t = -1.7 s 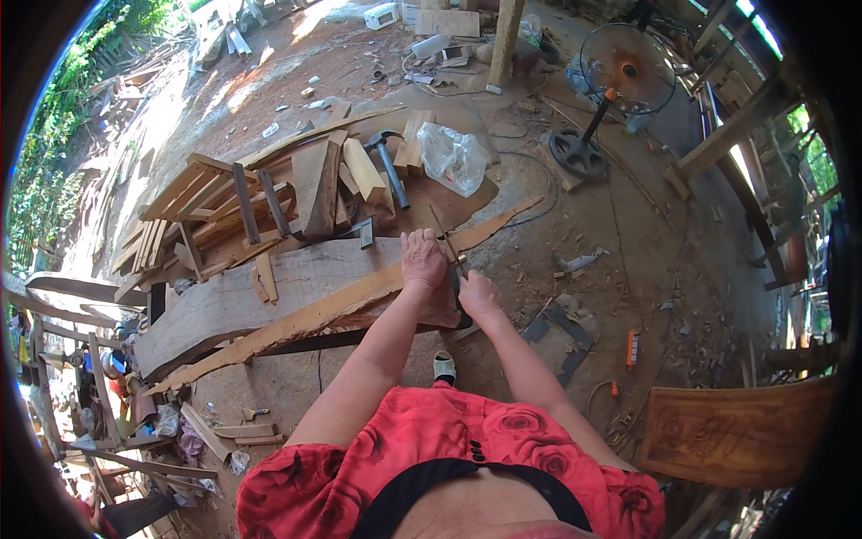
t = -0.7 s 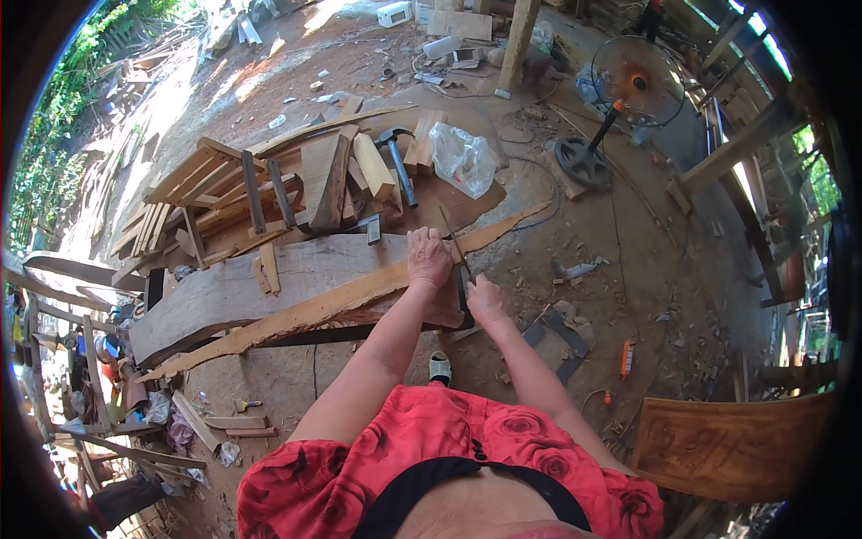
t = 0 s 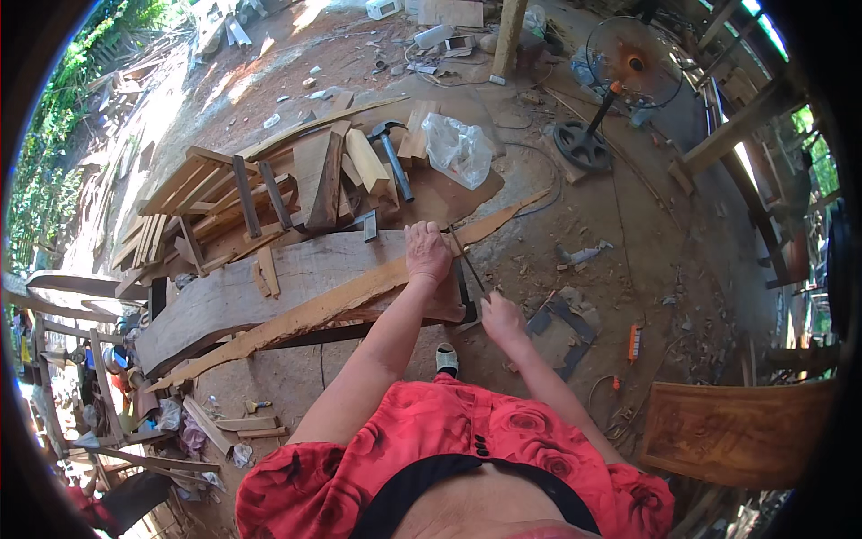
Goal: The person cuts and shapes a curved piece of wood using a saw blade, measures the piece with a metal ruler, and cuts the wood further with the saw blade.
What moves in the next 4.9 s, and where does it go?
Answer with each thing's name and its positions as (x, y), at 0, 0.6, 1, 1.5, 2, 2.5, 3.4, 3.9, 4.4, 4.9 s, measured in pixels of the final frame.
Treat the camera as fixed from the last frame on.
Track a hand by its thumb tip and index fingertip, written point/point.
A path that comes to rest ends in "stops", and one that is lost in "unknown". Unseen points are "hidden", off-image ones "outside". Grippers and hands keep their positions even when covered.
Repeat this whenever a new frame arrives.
thin metal saw blade: (469, 263) (459, 232) (462, 238) (465, 245) (472, 268) (472, 269) (465, 239) stops
right hand: (483, 302)/(491, 304) (475, 273)/(482, 276) (475, 275)/(483, 279) (479, 283)/(486, 286) (484, 304)/(492, 307) (489, 310)/(495, 312) (479, 278)/(487, 282) stops

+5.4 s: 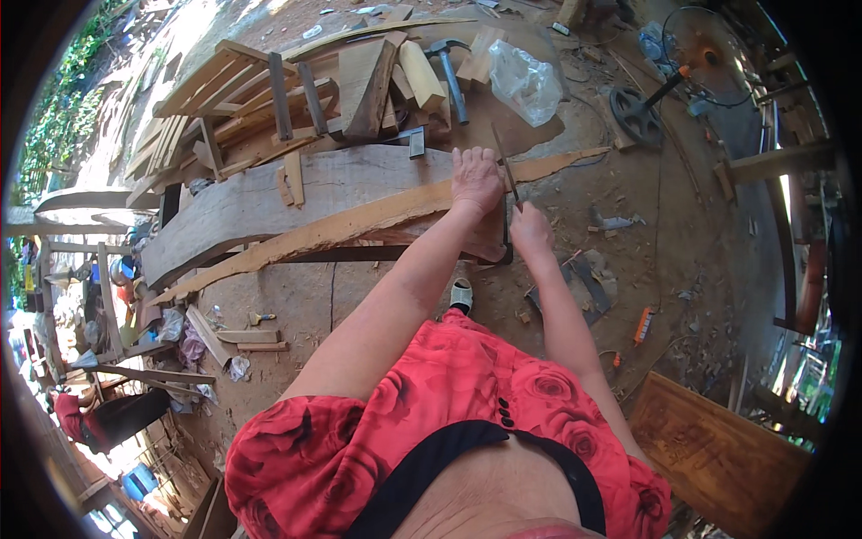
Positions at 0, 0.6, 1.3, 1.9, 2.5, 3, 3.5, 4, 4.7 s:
thin metal saw blade: (506, 166) (511, 207) (509, 168) (559, 266) (517, 129) (525, 157) (537, 154) stops
long curved light-brown wood strip: (381, 213) (372, 220) (379, 213) (384, 212) (366, 221) (352, 229) (305, 233) (300, 204) (294, 202)
left hand: (499, 169)/(490, 158) (490, 169)/(481, 158) (500, 169)/(492, 157) (503, 177)/(498, 164) (504, 196)/(495, 169) (349, 253)/(334, 216) (316, 241)/(311, 221) (309, 209)/(307, 193) (346, 216)/(327, 186)
right hand: (515, 215)/(522, 219) (518, 249)/(524, 254) (516, 206)/(523, 211) (554, 306)/(557, 310) (532, 166)/(531, 159) (534, 161)/(534, 156) (540, 153)/(539, 154) (536, 150)/(539, 152) (533, 142)/(539, 142)

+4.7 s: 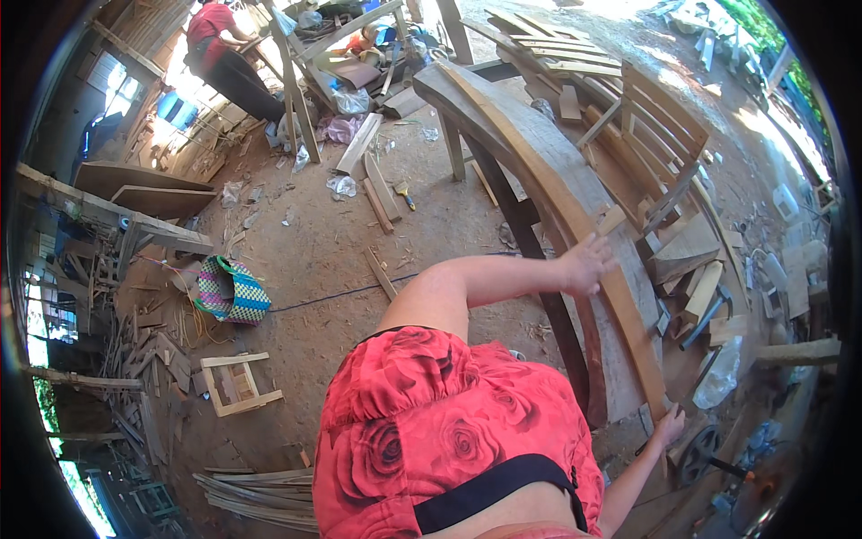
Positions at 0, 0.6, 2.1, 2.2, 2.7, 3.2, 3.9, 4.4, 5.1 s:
thin metal saw blade: (669, 406) hidden (657, 393) (657, 393) (657, 392) (646, 400) (662, 388) (653, 396) (632, 413)
long curved light-brown wood strip: (576, 222) (588, 236) (614, 300) (613, 299) (614, 299) (615, 299) (617, 301) (614, 297) (608, 285)
left hand: (594, 288)/(613, 260) (661, 389)/(676, 376) (666, 370)/(654, 361) stops
right hand: (677, 404)/(676, 407) (676, 401)/(677, 404) (629, 413)/(625, 418) (628, 413)/(624, 418) (626, 413)/(625, 417) (616, 419)/(614, 425) (636, 409)/(631, 414) (621, 418)/(618, 424) (605, 431)/(601, 437)

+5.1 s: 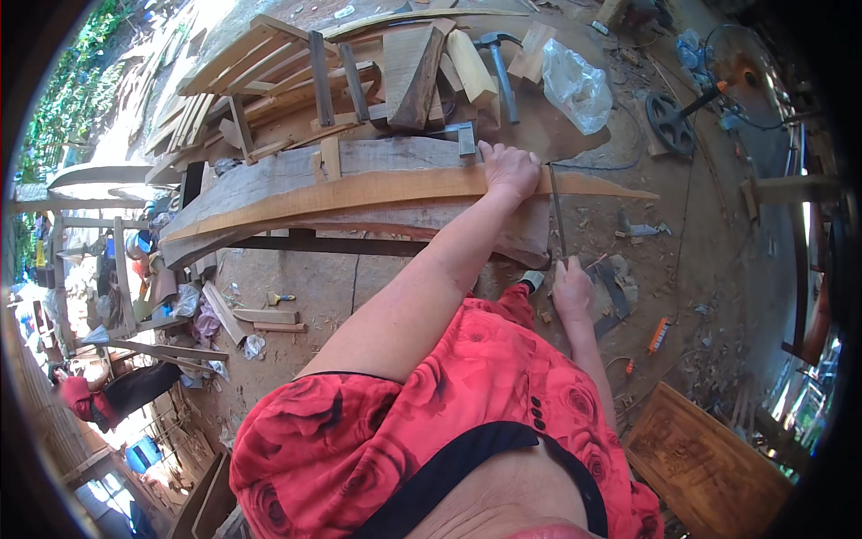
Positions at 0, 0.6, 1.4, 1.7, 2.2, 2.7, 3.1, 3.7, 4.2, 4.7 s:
thin metal saw blade: (558, 216) (553, 190) (558, 216) (552, 204) (556, 228) (557, 231) (557, 233) (554, 217) (552, 214) (556, 209)
right hand: (557, 256)/(563, 261) (556, 237)/(562, 242) (558, 261)/(564, 266) (555, 246)/(562, 252) (556, 267)/(561, 272) (558, 270)/(563, 275) (559, 274)/(565, 279) (555, 261)/(562, 267) (554, 257)/(560, 263) (556, 250)/(563, 256)

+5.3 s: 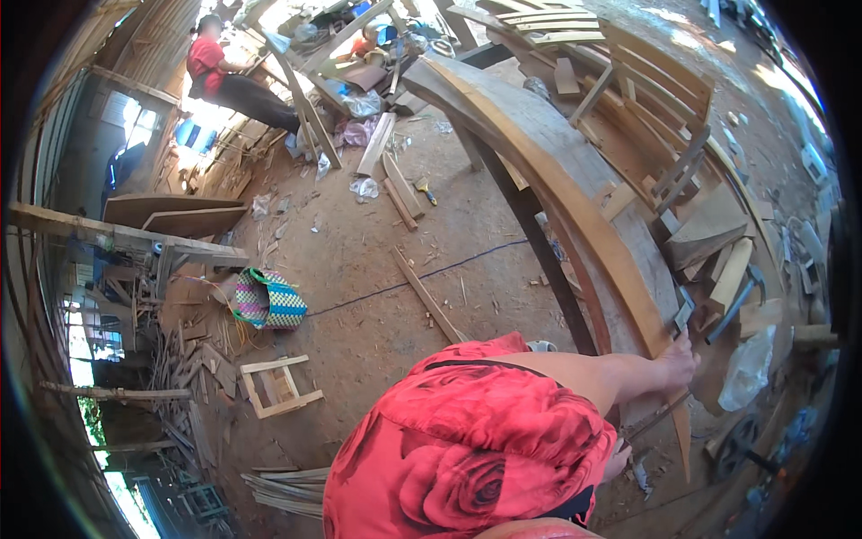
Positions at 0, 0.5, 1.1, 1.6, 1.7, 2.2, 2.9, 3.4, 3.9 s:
thin metal saw blade: (653, 418) (656, 415) (664, 416) (662, 420) (657, 412) (656, 410) (694, 410) (715, 375) (704, 365)
right hand: (623, 437)/(621, 442) (627, 427)/(618, 433) (633, 438)/(627, 446) (632, 438)/(628, 446) (625, 433)/(621, 440) (620, 432)/(620, 432) (655, 424)/(647, 426) (686, 395)/(678, 396) (682, 387)/(676, 388)

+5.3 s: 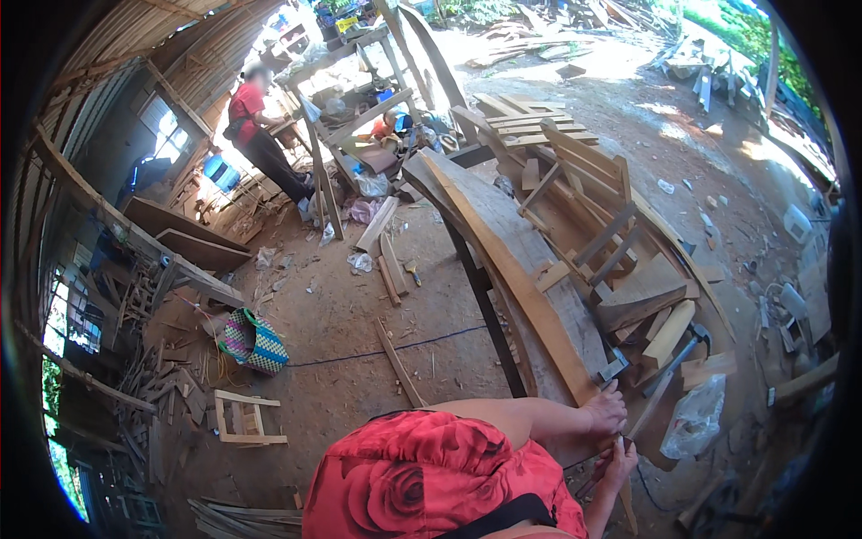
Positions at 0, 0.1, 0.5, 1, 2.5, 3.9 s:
thin metal saw blade: (651, 404) (651, 405) (650, 408) (651, 409) (659, 416) (514, 333)
long curved light-brown wood strip: (537, 306) (537, 305) (540, 308) (541, 311) (509, 282) (509, 282)
left hand: (622, 422)/(615, 419) (622, 422)/(615, 419) (622, 422)/(615, 418) (623, 420)/(637, 398) (542, 374)/(527, 382) (496, 315)/(508, 315)
right hand: (623, 438)/(618, 441) (622, 438)/(618, 441) (624, 436)/(618, 441) (624, 437)/(620, 441) (631, 442)/(623, 448) (529, 380)/(531, 384)

